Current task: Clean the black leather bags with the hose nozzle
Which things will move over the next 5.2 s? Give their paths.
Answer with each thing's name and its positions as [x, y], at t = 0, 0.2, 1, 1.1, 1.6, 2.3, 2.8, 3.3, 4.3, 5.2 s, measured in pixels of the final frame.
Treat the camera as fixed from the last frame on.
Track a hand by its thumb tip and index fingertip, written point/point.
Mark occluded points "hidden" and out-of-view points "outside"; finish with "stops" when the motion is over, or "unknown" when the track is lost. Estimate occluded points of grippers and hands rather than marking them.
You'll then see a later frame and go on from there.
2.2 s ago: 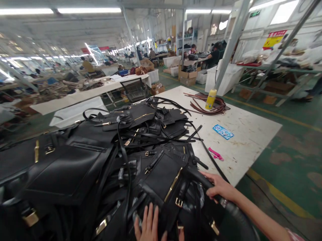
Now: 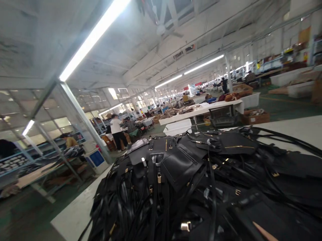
black leather bag with gold hardware: hidden hidden [254, 240] [251, 237] outside [253, 237] [252, 237] [265, 238] [245, 234] [236, 232]

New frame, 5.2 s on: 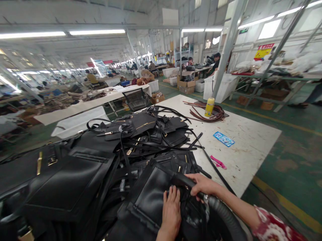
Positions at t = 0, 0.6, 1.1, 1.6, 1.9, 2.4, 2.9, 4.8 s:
black hose nozzle: [187, 183] [161, 175] [176, 206] [168, 186] [161, 228] outside [195, 190] [205, 183]
black leather bag with gold hardware: [147, 212] [151, 227] [155, 230] [157, 226] [163, 222] [162, 225] [147, 222] hidden
left hand: [176, 203]/[180, 191] [195, 237]/[195, 218] [127, 229]/[123, 226] [130, 228]/[132, 228] [131, 228]/[135, 230] [132, 227]/[134, 232] [122, 230]/[123, 227] unknown
right hand: [195, 197]/[181, 178] [163, 185]/[157, 167] [189, 227]/[174, 196] [173, 204]/[167, 178] outside/[157, 218] outside/[167, 233] [203, 213]/[192, 182] [213, 199]/[205, 178]

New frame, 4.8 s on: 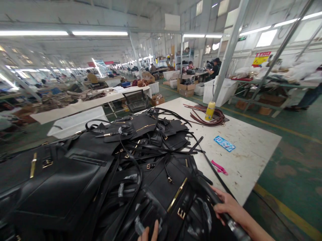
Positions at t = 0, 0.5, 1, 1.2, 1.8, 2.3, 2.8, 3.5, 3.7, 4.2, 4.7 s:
black hose nozzle: [207, 189] [201, 171] [220, 189] [215, 209] [199, 190] [215, 195] [205, 189] [191, 187] [163, 190] [162, 189] [154, 230]
black leather bag with gold hardware: hidden [157, 199] [89, 122] [100, 146] stops
black leather bag with gold hardware: [163, 171] [163, 171] [163, 171] [163, 171] [161, 197] [169, 224] [172, 229] [172, 229] [172, 229] [172, 229] outside
right hand: [217, 207]/[208, 184] [204, 185]/[201, 164] [228, 211]/[223, 184] outside/[213, 200] [207, 212]/[199, 182] [224, 221]/[213, 186] [213, 204]/[199, 183] [205, 203]/[188, 182] [173, 206]/[161, 187] [166, 202]/[158, 183] outside/[152, 221]

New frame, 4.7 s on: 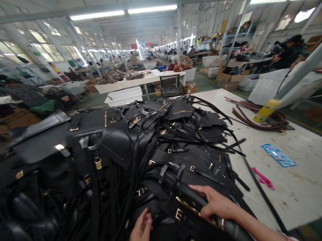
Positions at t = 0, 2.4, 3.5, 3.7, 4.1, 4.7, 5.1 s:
black hose nozzle: [190, 194] hidden [237, 189] [206, 195] [188, 175] [200, 187] [219, 165]
black leather bag with gold hardware: [185, 206] hidden [195, 196] [194, 190] [191, 188] [192, 190] [192, 192]

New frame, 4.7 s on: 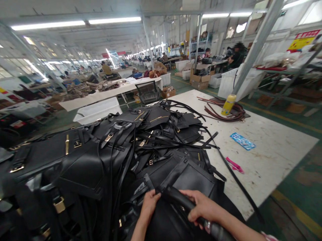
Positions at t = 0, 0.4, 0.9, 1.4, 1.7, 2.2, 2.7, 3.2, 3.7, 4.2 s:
black hose nozzle: [180, 199] [197, 168] [195, 164] [228, 162] [215, 190] [215, 184] [207, 178] [224, 174] [230, 197] [213, 184]
black leather bag with gold hardware: [176, 202] [178, 203] [177, 203] [168, 202] [170, 202] [173, 204] [174, 207] [175, 208] [176, 210] [174, 212]
left hand: [163, 194]/[164, 195] [165, 196]/[164, 195] [164, 196]/[165, 194] [151, 198]/[149, 197] [153, 200]/[150, 197] [158, 203]/[156, 201] [157, 206]/[157, 202] [158, 207]/[157, 204] stops
right hand: [193, 223]/[178, 193] [199, 179]/[196, 163] [195, 171]/[192, 159] [231, 176]/[228, 155] [229, 213]/[215, 180] [222, 198]/[210, 173] [221, 197]/[205, 172] [229, 193]/[223, 168] [248, 227]/[229, 187] [219, 200]/[213, 176]

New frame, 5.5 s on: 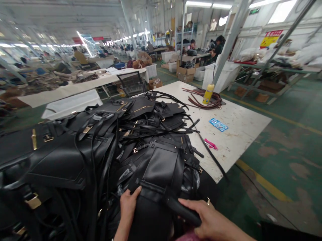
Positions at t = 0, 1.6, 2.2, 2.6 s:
black hose nozzle: [181, 210] [188, 195] [188, 202] [172, 202]
black leather bag with gold hardware: [156, 186] hidden hidden [149, 185]
right hand: [198, 230]/[177, 200] [201, 222]/[189, 187] [207, 228]/[184, 193] [194, 225]/[169, 194]

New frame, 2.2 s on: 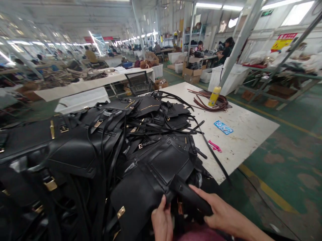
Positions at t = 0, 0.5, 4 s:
black hose nozzle: [191, 196] [175, 195] hidden
right hand: [209, 221]/[188, 188] [196, 217]/[173, 188] unknown

